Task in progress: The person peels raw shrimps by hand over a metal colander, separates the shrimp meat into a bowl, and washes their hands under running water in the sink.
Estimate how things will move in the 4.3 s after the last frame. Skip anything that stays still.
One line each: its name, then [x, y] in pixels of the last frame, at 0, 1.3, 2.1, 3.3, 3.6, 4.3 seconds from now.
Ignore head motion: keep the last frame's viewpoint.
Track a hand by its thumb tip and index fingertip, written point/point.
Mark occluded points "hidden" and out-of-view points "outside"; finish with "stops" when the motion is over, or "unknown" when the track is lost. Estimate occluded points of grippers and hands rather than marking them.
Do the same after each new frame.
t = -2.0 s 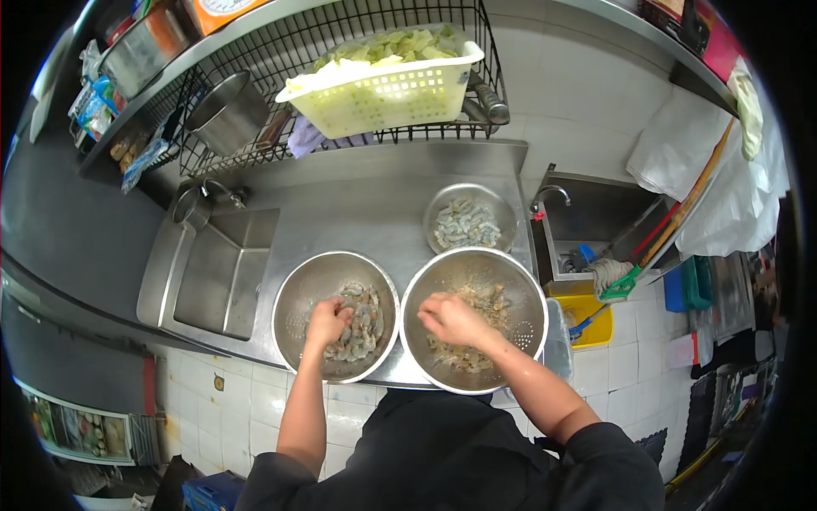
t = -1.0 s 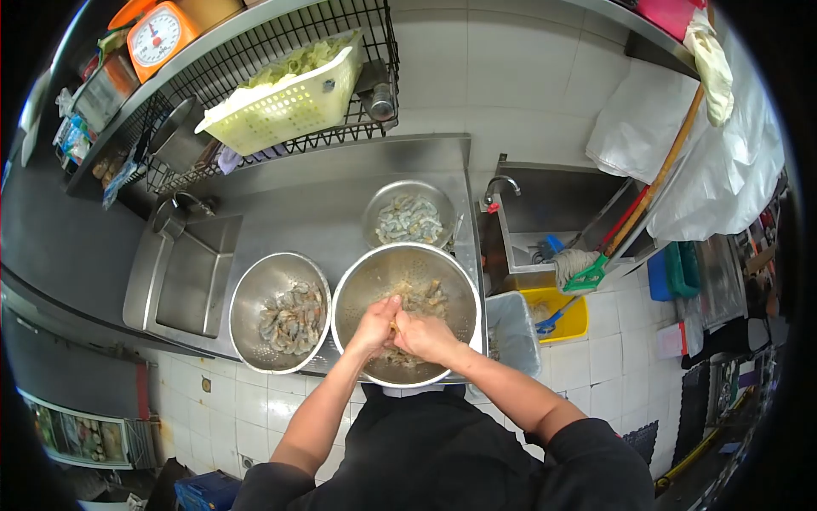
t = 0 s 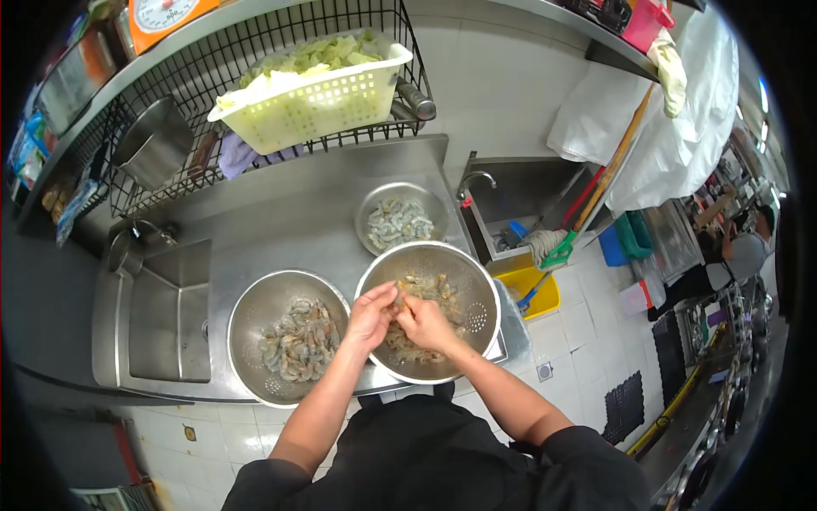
raw shrimp: [397, 301] [411, 290] [401, 303] hidden hidden hidden
raw shrimp: hidden hidden hidden hidden [297, 346] [403, 299]
left hand: [389, 287]/[394, 278] [398, 290]/[400, 279] [399, 295]/[399, 292] [289, 359]/[280, 353] [300, 350]/[290, 334] [401, 283]/[396, 289]
right hand: [402, 307]/[401, 301] [424, 286]/[427, 289] [405, 303]/[408, 298] [386, 282]/[381, 277] [370, 322]/[362, 310] [402, 309]/[408, 302]

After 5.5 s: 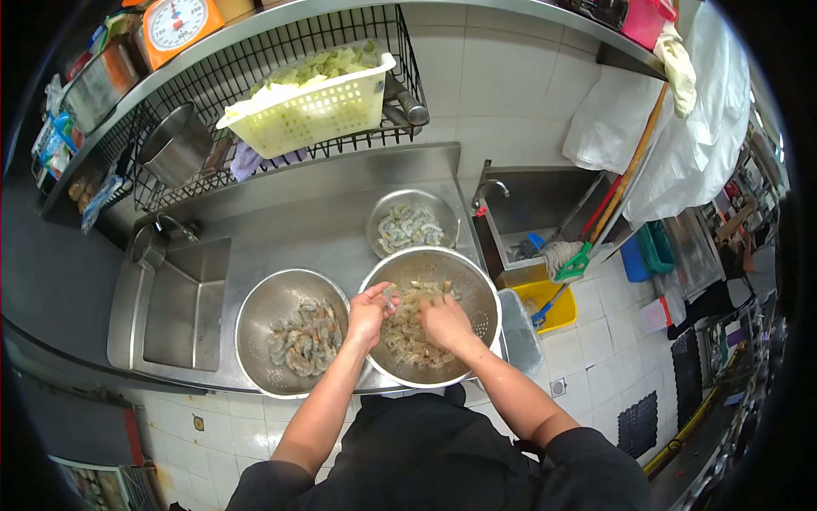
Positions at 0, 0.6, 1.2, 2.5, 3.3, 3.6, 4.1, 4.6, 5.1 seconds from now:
raw shrimp: [389, 295] [402, 311] [390, 318] hidden hidden hidden hidden hidden hidden
raw shrimp: hidden hidden hidden [383, 298] [403, 306] [402, 298] [401, 297] [400, 300] [411, 296]
left hand: [386, 290]/[387, 280] [401, 298]/[402, 294] [388, 302]/[387, 302] [381, 282]/[380, 286] [404, 280]/[404, 299] [399, 277]/[396, 290] [395, 284]/[400, 277] [394, 285]/[397, 281] [404, 301]/[409, 286]
right hand: [419, 309]/[419, 303] [411, 304]/[409, 302] [420, 317]/[418, 288] [380, 305]/[387, 298] [407, 314]/[414, 308] [407, 315]/[414, 309] [408, 303]/[405, 289] [401, 309]/[401, 300] [423, 287]/[421, 286]

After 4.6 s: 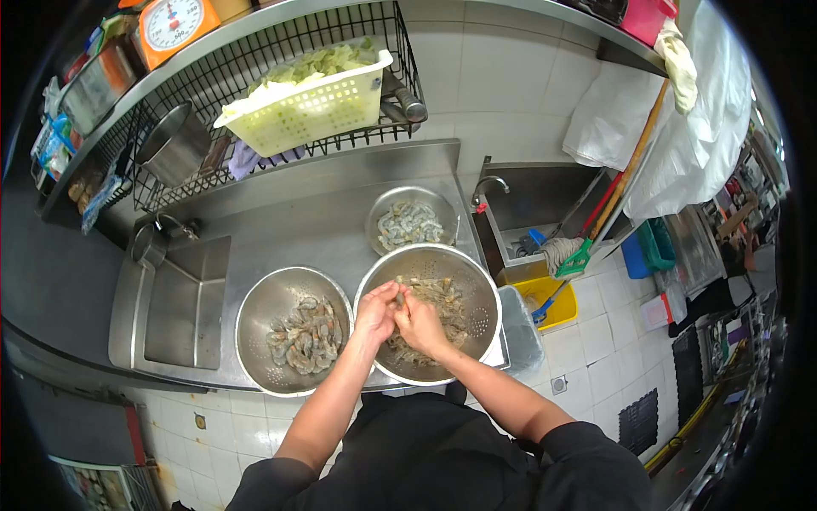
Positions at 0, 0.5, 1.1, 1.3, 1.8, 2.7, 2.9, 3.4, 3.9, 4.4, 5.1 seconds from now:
raw shrimp: [400, 298] [411, 293] [404, 304] [405, 304] [395, 315] hidden hidden hidden hidden hidden hidden
raw shrimp: hidden hidden hidden hidden hidden [323, 317] [368, 298] [390, 292] [398, 296] [406, 302] [400, 305]
left hand: [393, 282]/[397, 278] [403, 298]/[409, 283] [404, 294]/[404, 290] [402, 300]/[402, 295] [390, 305]/[384, 304] [326, 313]/[325, 310] [364, 282]/[364, 284] [381, 274]/[392, 281] [391, 281]/[397, 275] [402, 297]/[407, 288] [400, 295]/[399, 292]
right hand: [400, 306]/[401, 298] [423, 284]/[420, 283] [410, 301]/[413, 297] [411, 298]/[414, 297] [394, 322]/[389, 314] [352, 315]/[353, 296] [368, 306]/[376, 301] [416, 301]/[423, 289] [401, 300]/[402, 301] [415, 291]/[417, 294] [402, 300]/[408, 299]

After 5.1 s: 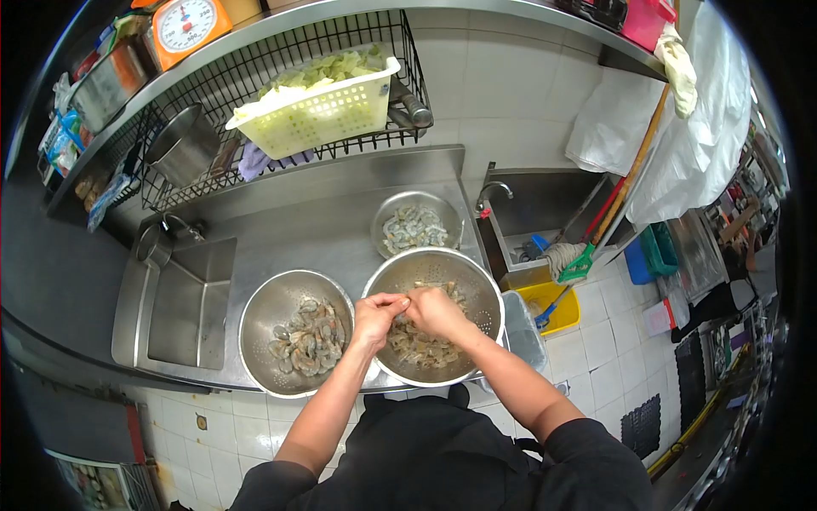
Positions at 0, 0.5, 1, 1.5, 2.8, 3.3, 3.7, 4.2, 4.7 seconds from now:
left hand: [405, 297]/[403, 294] [395, 296]/[390, 295] [282, 333]/[281, 332] [281, 343]/[277, 337] [384, 275]/[396, 275] [400, 284]/[405, 275] [393, 284]/[398, 274] [398, 283]/[399, 273] [403, 276]/[406, 273]
right hand: [407, 302]/[413, 301] [408, 311]/[406, 297] [401, 253]/[397, 252] [370, 313]/[369, 311] [416, 308]/[424, 301] [403, 296]/[404, 292] [405, 300]/[406, 301] [403, 301]/[406, 299] [418, 316]/[420, 312]

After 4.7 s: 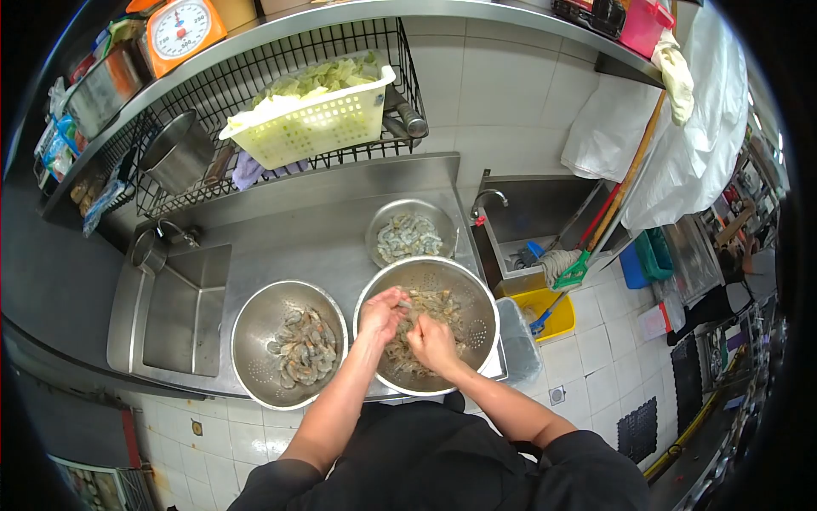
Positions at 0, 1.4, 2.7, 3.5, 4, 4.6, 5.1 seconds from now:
raw shrimp: hidden hidden hidden [351, 309] [411, 303] [407, 312] [403, 295]
left hand: [398, 286]/[401, 282] [398, 305]/[396, 301] [295, 376]/[298, 367] [342, 290]/[347, 291] [404, 299]/[408, 290] [412, 287]/[412, 301] [396, 280]/[405, 274]
right hand: [413, 326]/[415, 322] [402, 306]/[408, 306] [369, 301]/[369, 305] [352, 323]/[360, 316] [415, 302]/[420, 290] [411, 316]/[413, 308] [405, 298]/[405, 295]

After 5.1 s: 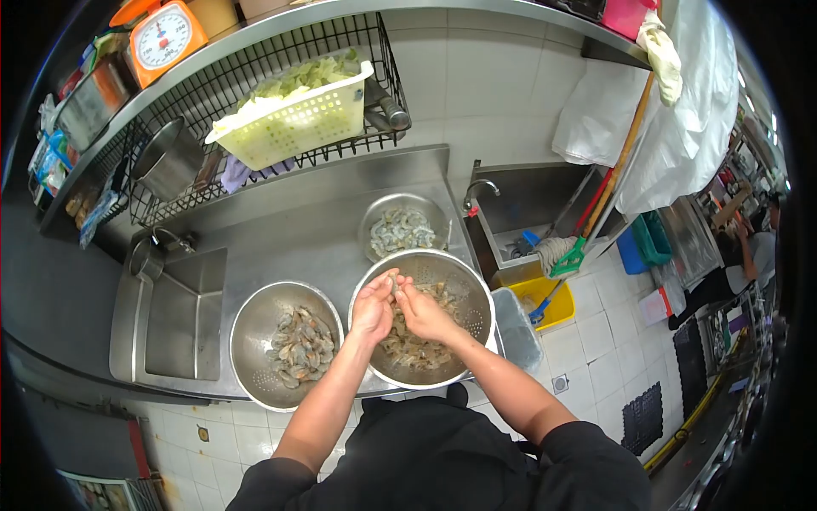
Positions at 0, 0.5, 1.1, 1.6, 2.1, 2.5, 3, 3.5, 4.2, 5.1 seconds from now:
left hand: [388, 274]/[396, 268] [391, 279]/[396, 273] [404, 291]/[409, 279] [391, 280]/[395, 273] [388, 283]/[389, 279] [388, 287]/[391, 282] [383, 289]/[382, 286] [385, 288]/[385, 285] [344, 308]/[346, 318] [350, 296]/[351, 297]
right hand: [398, 291]/[398, 288] [408, 297]/[406, 291] [415, 285]/[411, 287] [405, 281]/[398, 275] [398, 285]/[392, 281] [393, 292]/[393, 283] [396, 298]/[388, 287] [403, 290]/[398, 280] [382, 268]/[378, 266] [355, 311]/[364, 307]

